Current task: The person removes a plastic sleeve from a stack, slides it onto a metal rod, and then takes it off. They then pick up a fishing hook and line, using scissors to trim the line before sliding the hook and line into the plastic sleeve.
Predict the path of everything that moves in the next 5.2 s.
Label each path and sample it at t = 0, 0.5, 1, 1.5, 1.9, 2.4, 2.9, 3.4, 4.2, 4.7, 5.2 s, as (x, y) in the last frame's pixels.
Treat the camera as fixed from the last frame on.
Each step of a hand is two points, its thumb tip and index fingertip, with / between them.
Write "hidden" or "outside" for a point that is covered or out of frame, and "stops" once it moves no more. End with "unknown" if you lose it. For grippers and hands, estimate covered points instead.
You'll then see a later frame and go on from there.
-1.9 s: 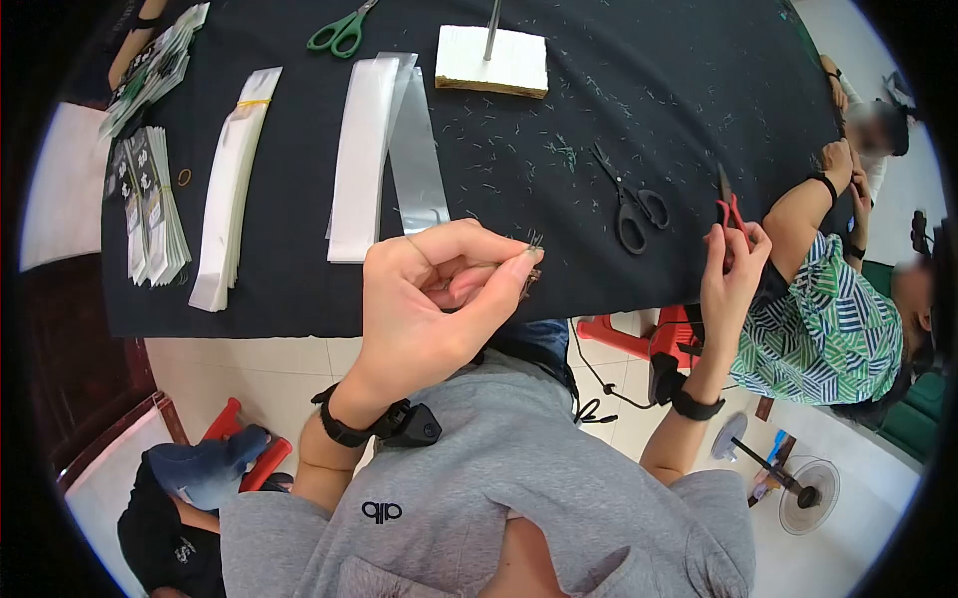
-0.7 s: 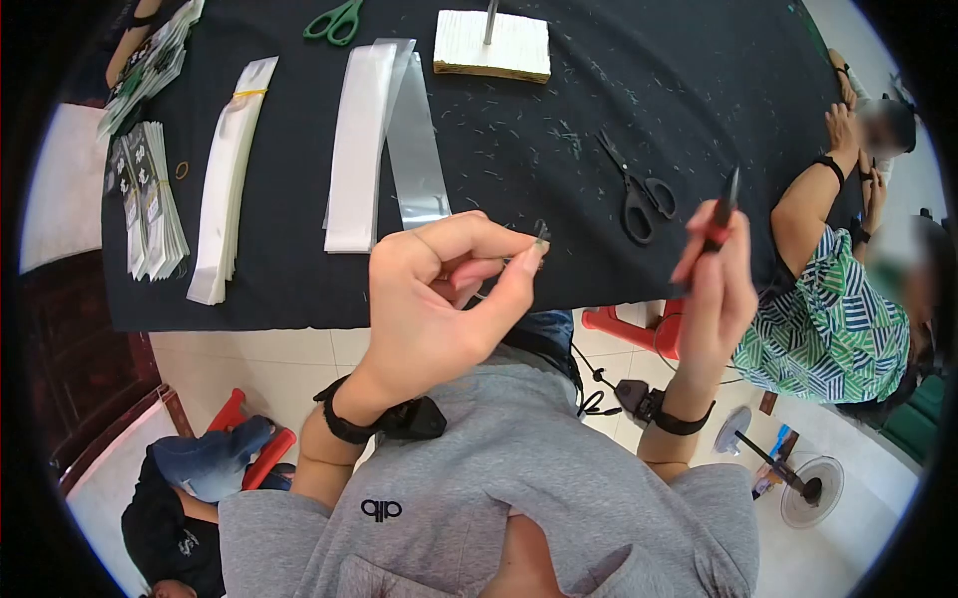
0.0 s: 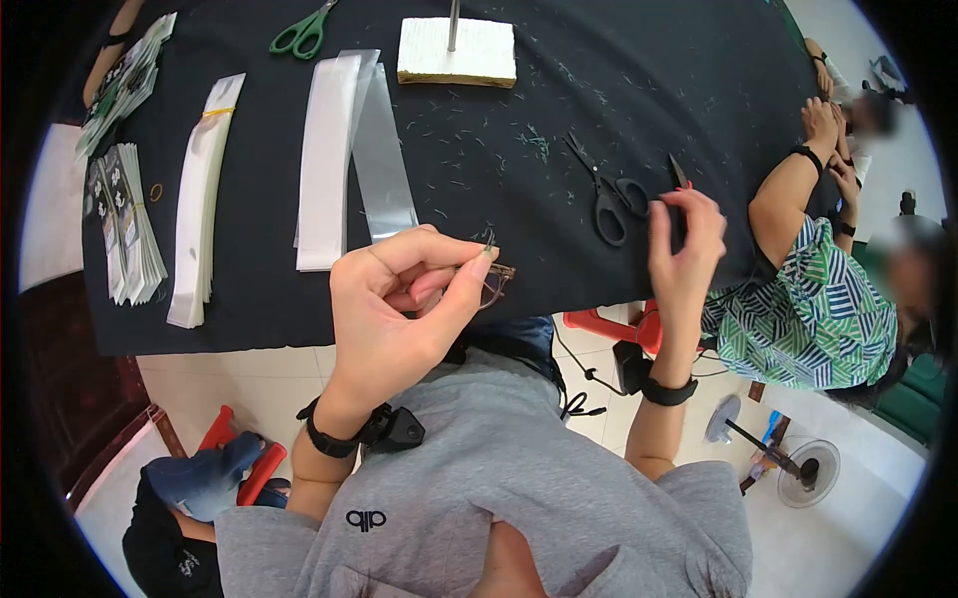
black scissors: (608, 190) (632, 179) (630, 195) (656, 238) (598, 261) (597, 260) (596, 265) (610, 263) (600, 267) (637, 252) (603, 268)
bunch of fishing hooks with line: (489, 247) (486, 239) (587, 293) (554, 224) (556, 244) (558, 251) (553, 249) (560, 253) (563, 258) (562, 251) (570, 261)
left hand: (478, 268)/(486, 252) (466, 262)/(480, 245) (554, 304)/(574, 296) (529, 244)/(539, 231) (524, 270)/(535, 252) (530, 275)/(541, 260) (533, 272)/(541, 256) (536, 278)/(547, 262) (535, 281)/(547, 266) (541, 274)/(552, 263) (541, 286)/(557, 269)
right hand: (655, 209)/(672, 197) (630, 220)/(648, 190) (595, 239)/(642, 185) (592, 273)/(642, 236) (559, 316)/(611, 255) (588, 299)/(619, 260) (595, 292)/(617, 266) (575, 307)/(618, 245) (571, 301)/(625, 266) (583, 294)/(643, 243) (560, 307)/(616, 257)

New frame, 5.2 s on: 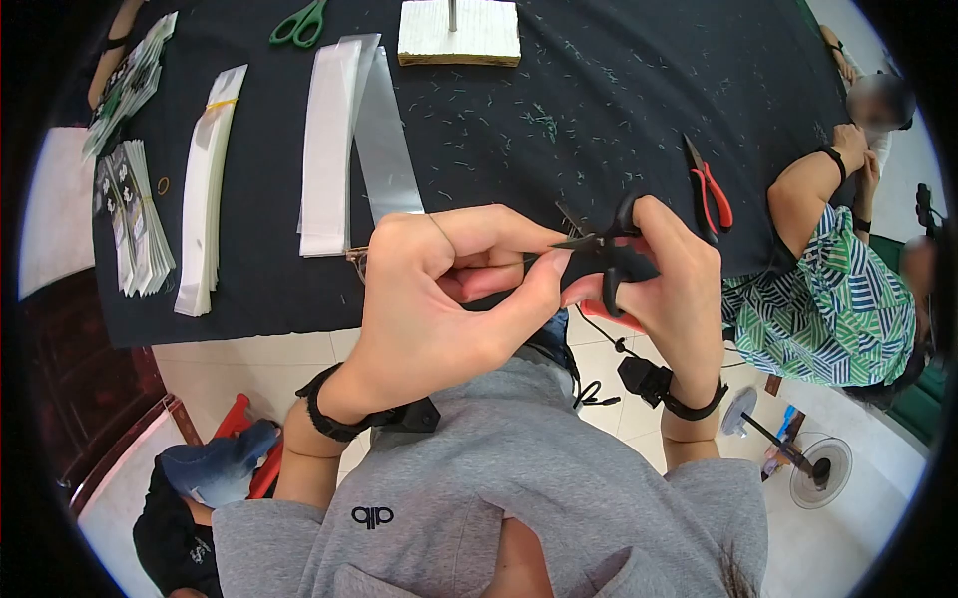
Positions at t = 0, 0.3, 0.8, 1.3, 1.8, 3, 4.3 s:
black scissors: (608, 245) (607, 247) (666, 233) (613, 252) (613, 254) (609, 252) (614, 259)
right hand: (568, 291)/(627, 238) (574, 279)/(632, 248) (618, 241)/(674, 241) (567, 300)/(640, 244) (578, 281)/(647, 255) (570, 291)/(627, 240) (564, 295)/(634, 245)

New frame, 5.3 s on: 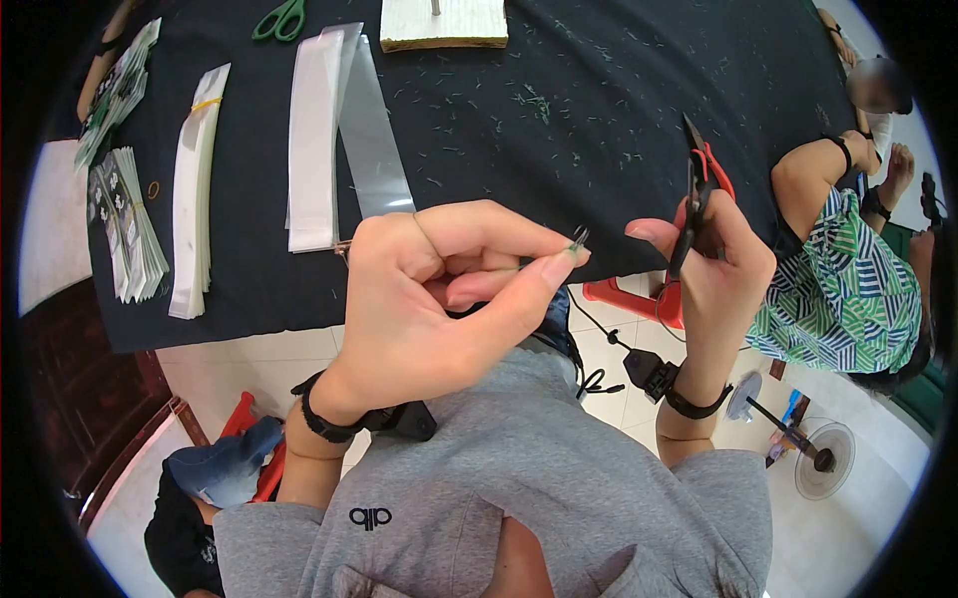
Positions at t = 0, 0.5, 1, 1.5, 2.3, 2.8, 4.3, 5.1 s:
black scissors: (693, 212) (733, 246) (765, 296) (767, 293) (769, 337) (772, 344) (727, 330) (691, 299)
bunch of fishing hooks with line: (576, 244) (591, 270) (610, 287) (609, 289) (617, 310) (618, 299) (597, 256) (565, 236)
left hand: (542, 269)/(557, 256) (555, 299)/(569, 279) (578, 315)/(590, 295) (575, 314)/(587, 298) (574, 336)/(584, 321) (580, 321)/(593, 291) (571, 267)/(573, 248) (536, 255)/(538, 238)
right hand: (640, 219)/(692, 244) (593, 293)/(662, 216) (616, 304)/(688, 263) (621, 303)/(690, 256) (621, 336)/(703, 292) (613, 325)/(720, 295) (596, 282)/(659, 259) (564, 261)/(624, 239)

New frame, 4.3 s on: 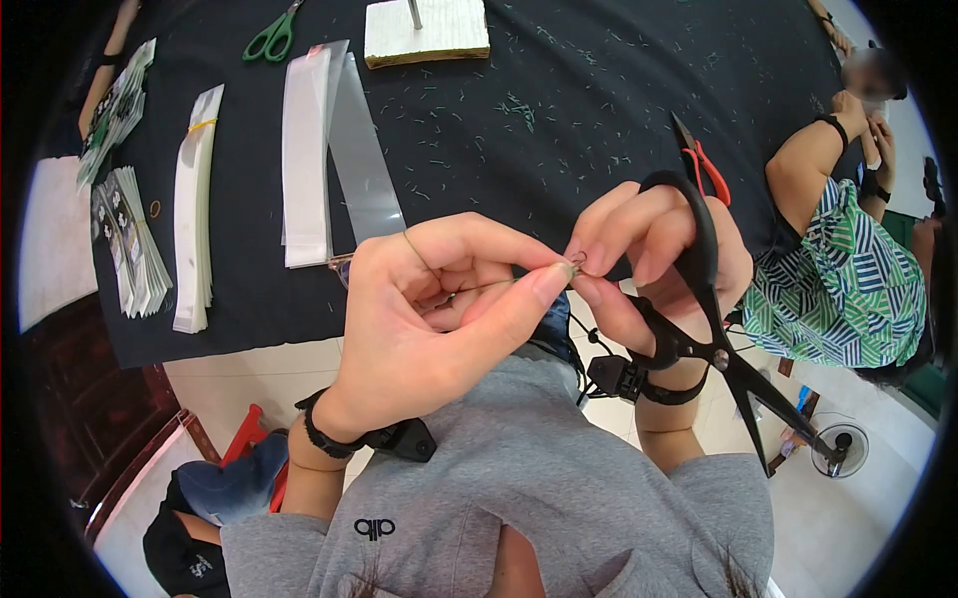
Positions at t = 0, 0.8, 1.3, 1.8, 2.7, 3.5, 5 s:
black scissors: (708, 336) (671, 305) (671, 296) (723, 257) (626, 307) (628, 292) (671, 327)
bunch of fishing hooks with line: (573, 266) (543, 247) (545, 243) (549, 244) (539, 249) (540, 251) (546, 275)
left hand: (548, 279)/(551, 259) (516, 268)/(518, 250) (519, 266)/(527, 247) (518, 265)/(523, 250) (518, 264)/(522, 251) (516, 261)/(525, 246) (521, 282)/(532, 267)
right hand: (573, 292)/(635, 267) (542, 272)/(601, 248) (547, 260)/(603, 245) (606, 217)/(664, 215) (538, 277)/(562, 250) (548, 261)/(563, 242) (562, 297)/(611, 278)

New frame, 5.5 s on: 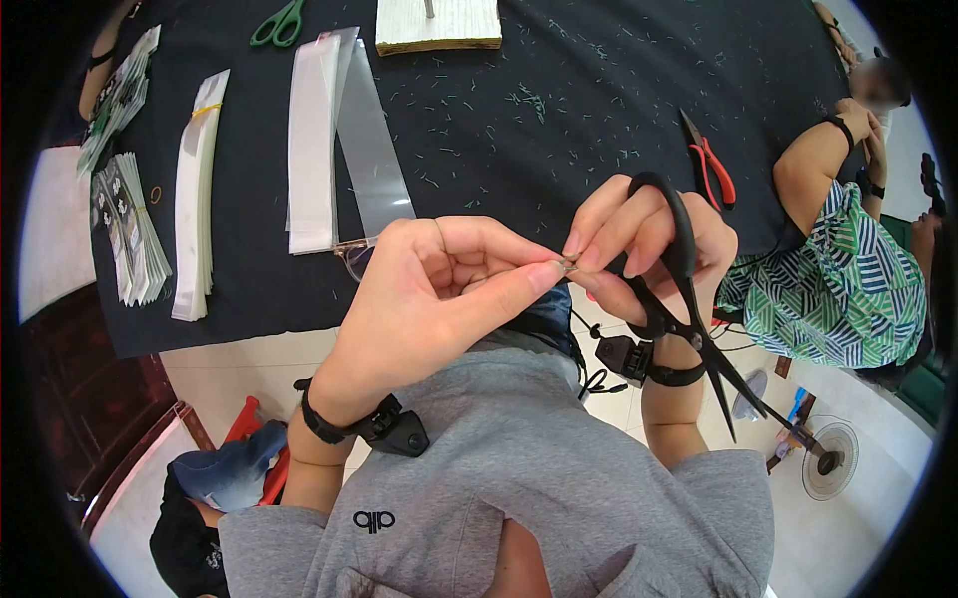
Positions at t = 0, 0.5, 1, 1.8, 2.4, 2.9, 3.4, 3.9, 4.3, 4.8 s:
black scissors: (689, 318) (702, 238) (601, 242) (616, 242) (653, 244) (616, 243) (612, 256) stops
bunch of fishing hooks with line: (567, 265) (551, 230) (545, 227) (559, 229) (560, 221) (541, 226) (535, 231) (534, 233) (539, 225) (541, 228)
left hand: (542, 277)/(549, 265) (528, 257)/(527, 239) (509, 260)/(521, 229) (521, 259)/(531, 225) (527, 251)/(536, 225) (508, 252)/(518, 233) stops
right hand: (575, 282)/(631, 266) (572, 280)/(616, 187) (553, 277)/(626, 227) (573, 267)/(654, 246) (597, 249)/(666, 248) (558, 277)/(636, 242) (593, 271)/(649, 266) (611, 269)/(648, 276) (585, 276)/(640, 272) (591, 283)/(635, 270)

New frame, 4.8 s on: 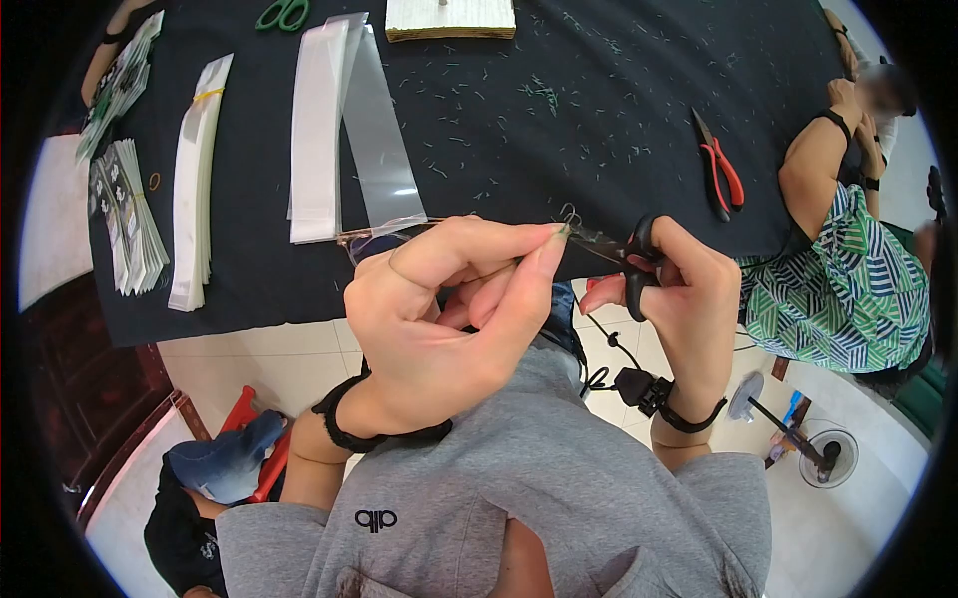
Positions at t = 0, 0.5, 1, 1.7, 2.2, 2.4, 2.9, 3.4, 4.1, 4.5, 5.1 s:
black scissors: (629, 259) (629, 260) (644, 261) (614, 251) (619, 251) (620, 249) (676, 212) (613, 244) (611, 245) (622, 249) (721, 226)
bunch of fishing hooks with line: (564, 220) (567, 223) (560, 223) (568, 234) (575, 232) (574, 230) (561, 215) (569, 227) (574, 223) (570, 220) (528, 204)
right hand: (606, 279)/(651, 268) (625, 274)/(647, 265) (607, 278)/(654, 258) (563, 275)/(641, 247) (617, 267)/(654, 260) (605, 265)/(649, 258) (603, 239)/(675, 216) (553, 276)/(634, 236) (560, 274)/(626, 248) (569, 269)/(633, 253) (662, 233)/(756, 168)

